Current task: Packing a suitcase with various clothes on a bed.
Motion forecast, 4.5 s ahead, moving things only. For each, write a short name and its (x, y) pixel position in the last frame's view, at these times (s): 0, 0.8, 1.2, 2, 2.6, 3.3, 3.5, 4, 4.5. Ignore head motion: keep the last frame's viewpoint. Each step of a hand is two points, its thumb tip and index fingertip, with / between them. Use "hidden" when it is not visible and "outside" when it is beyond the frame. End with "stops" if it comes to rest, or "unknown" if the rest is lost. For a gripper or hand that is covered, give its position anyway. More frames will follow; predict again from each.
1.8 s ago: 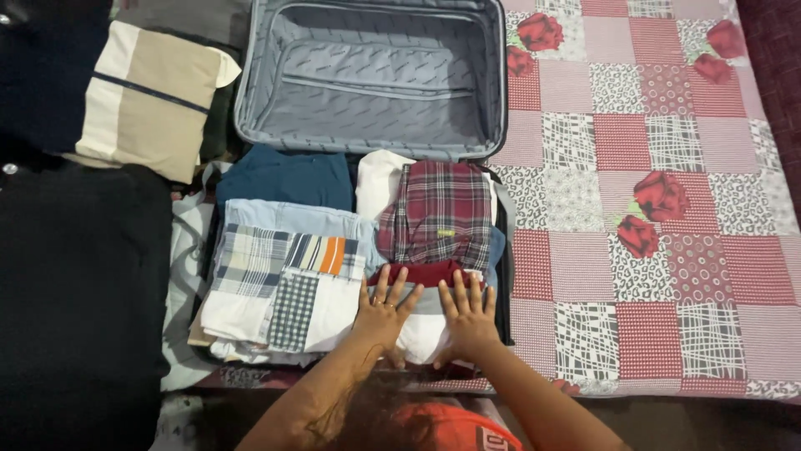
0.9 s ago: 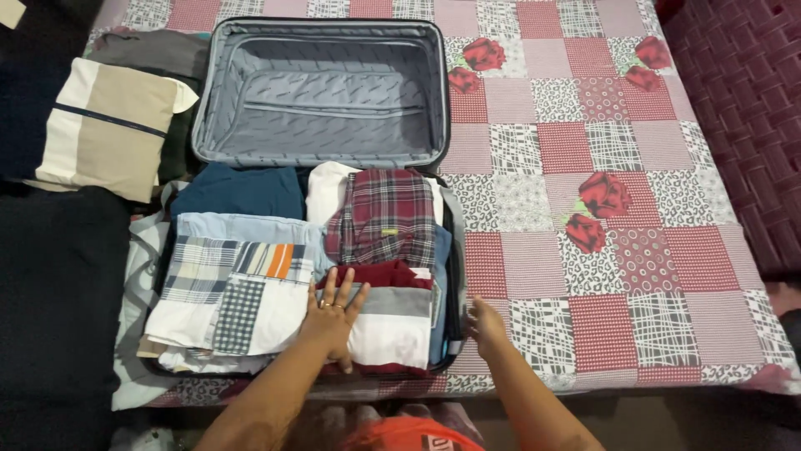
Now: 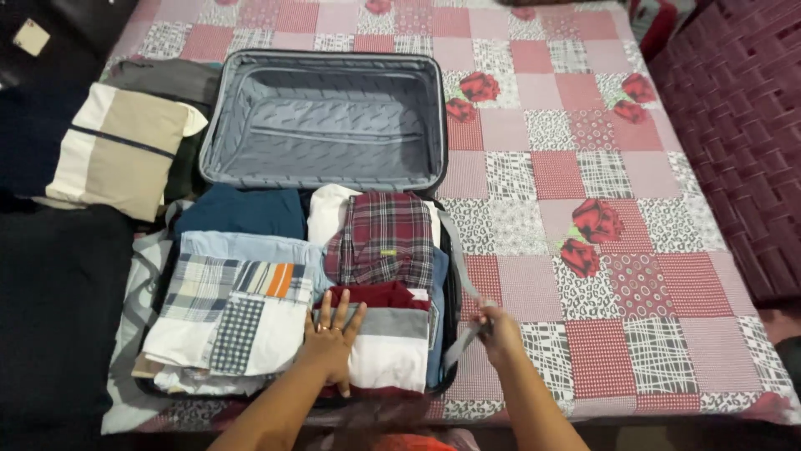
grey buckle strap: (481, 318) (381, 296) (381, 282) (392, 254) (416, 265) (397, 247) (385, 248) (307, 257) (321, 269)
left hand: (345, 396)/(362, 302) (388, 304)/(375, 285) (378, 284)/(377, 288) (391, 254)/(387, 261) (402, 260)/(409, 267) (393, 239)/(386, 244) (381, 237)/(376, 244) (294, 247)/(296, 255) (303, 271)/(306, 275)
right hand: (482, 308)/(478, 305) (380, 339)/(378, 319) (387, 376)/(367, 331) (408, 295)/(418, 256) (431, 265)/(414, 270) (406, 252)/(408, 232) (382, 250)/(381, 240) (328, 250)/(332, 233) (315, 275)/(315, 287)

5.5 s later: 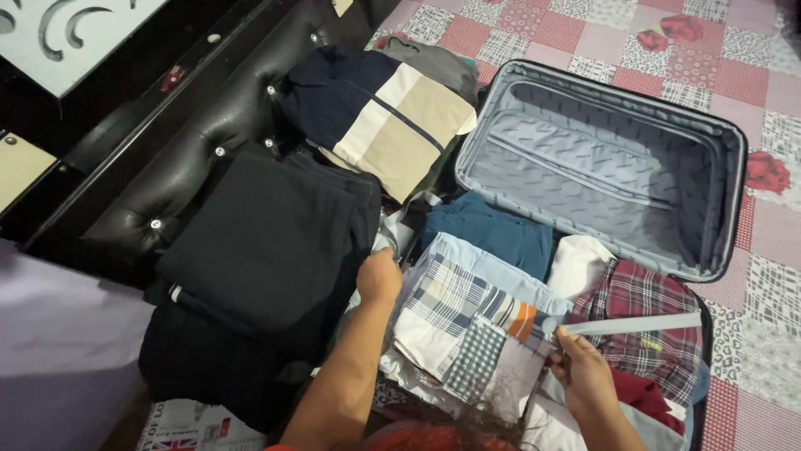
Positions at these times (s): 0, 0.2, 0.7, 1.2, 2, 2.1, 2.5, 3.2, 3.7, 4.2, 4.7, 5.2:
grey buckle strap: (563, 331) (564, 335) (563, 340) (563, 343) (575, 337) stops
grey buckle strap: (390, 244) (392, 241) (414, 252) (520, 319) (548, 318) (545, 323) (543, 327) (554, 338) (553, 338) (560, 335) (560, 337) (555, 334)
left hand: (395, 263)/(391, 259) (403, 260)/(390, 245) (424, 262)/(419, 234) (527, 333)/(526, 299) (569, 343)/(565, 301) (556, 341)/(550, 305) (555, 341)/(552, 320) (565, 356)/(554, 324) (565, 358)/(556, 326) (570, 354)/(557, 319) (575, 355)/(561, 321) (557, 349)/(552, 315)
right hand: (564, 332)/(560, 337) (564, 335)/(560, 339) (563, 343)/(558, 352) (561, 343)/(557, 354) (569, 349)/(563, 348) (579, 343)/(572, 350) (581, 342)/(576, 348) (579, 340)/(574, 346) (577, 338)/(568, 348) (581, 343)/(571, 352) (579, 345)/(576, 360) (582, 347)/(578, 361)

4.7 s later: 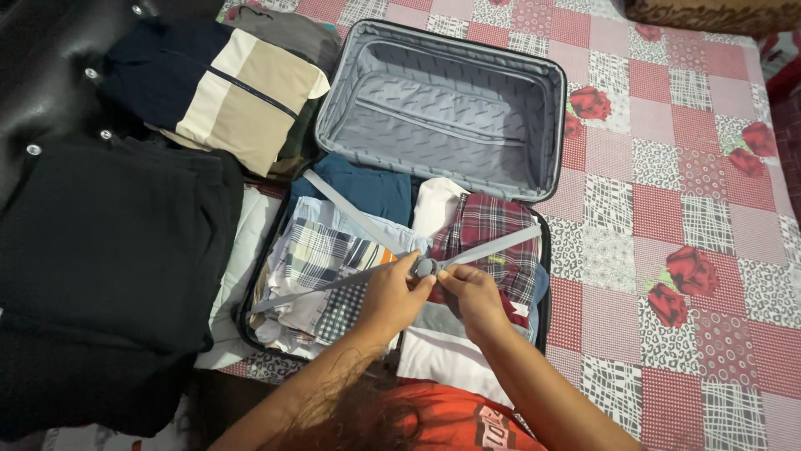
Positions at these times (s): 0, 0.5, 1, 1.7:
grey buckle strap: (412, 264) (413, 264) (407, 264) (392, 266)
left hand: (432, 279)/(420, 252) (421, 279)/(416, 250) (405, 285)/(404, 255) (321, 290)/(314, 285)
right hand: (441, 271)/(439, 285) (444, 273)/(442, 285) (447, 279)/(447, 272) (434, 318)/(447, 272)

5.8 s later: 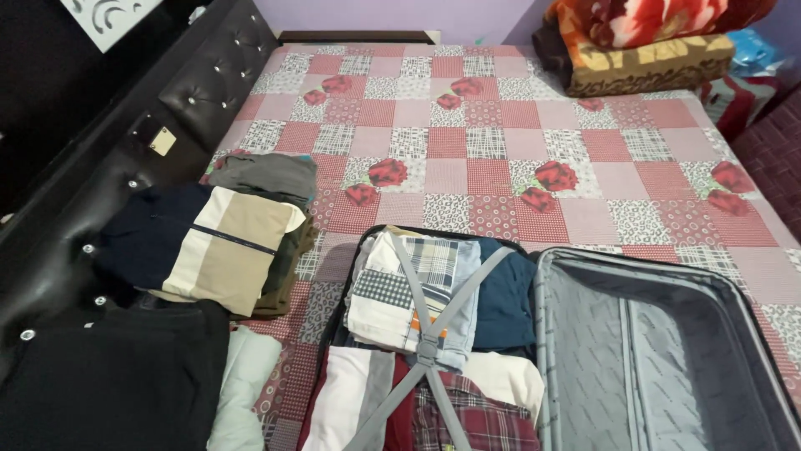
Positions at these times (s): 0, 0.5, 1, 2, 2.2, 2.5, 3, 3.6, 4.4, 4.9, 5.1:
open suitcase with grey lining: hidden (491, 360) (451, 365) (497, 398) (497, 398) (497, 398) (497, 398) (497, 398) (519, 410) (523, 409) (478, 273)
grey fabric divider flap: (626, 370) (626, 370) (626, 370) (587, 439) (571, 417) (473, 366) (418, 334) (421, 301) stops

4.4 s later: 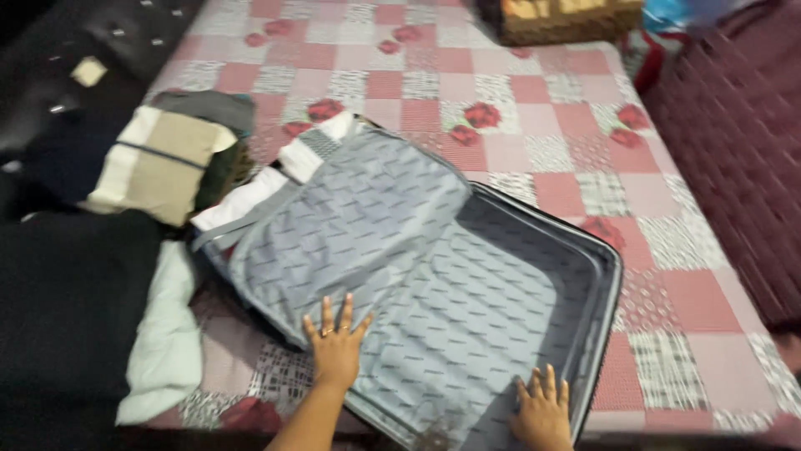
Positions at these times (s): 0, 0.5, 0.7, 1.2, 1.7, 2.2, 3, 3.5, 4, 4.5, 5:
open suitcase with grey lining: (413, 276) (407, 266) (434, 216) stops
folded black garment: (73, 307) (73, 307) (73, 307) (73, 307) (70, 314) (47, 322) (106, 292) (130, 284) (291, 269) (492, 285) (504, 236)
left hand: (347, 339)/(368, 312) (348, 349)/(365, 315) (341, 369)/(349, 333) (190, 344)/(170, 306) (29, 352)/outside outside (5, 301)/outside (15, 282)/(51, 274) (206, 218)/(244, 231) (404, 211)/(427, 232) (480, 240)/(504, 195)

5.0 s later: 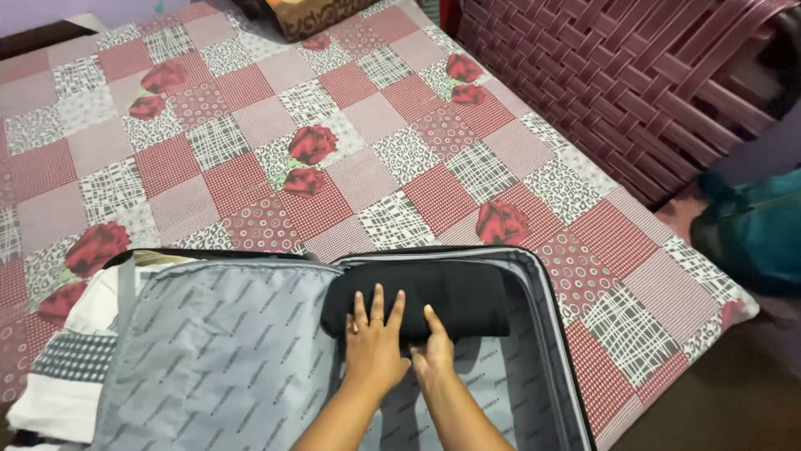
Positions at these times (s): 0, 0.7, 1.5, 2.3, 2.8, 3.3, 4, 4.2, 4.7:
folded black garment: (419, 301) (429, 294) (417, 277) stops
left hand: (404, 360)/(400, 291) (399, 340)/(413, 271) (398, 405)/(360, 364) outside outside outside outside outside outside
right hand: (429, 309)/(423, 308) (448, 338)/(448, 267) (398, 390)/(428, 345) outside outside outside outside outside outside

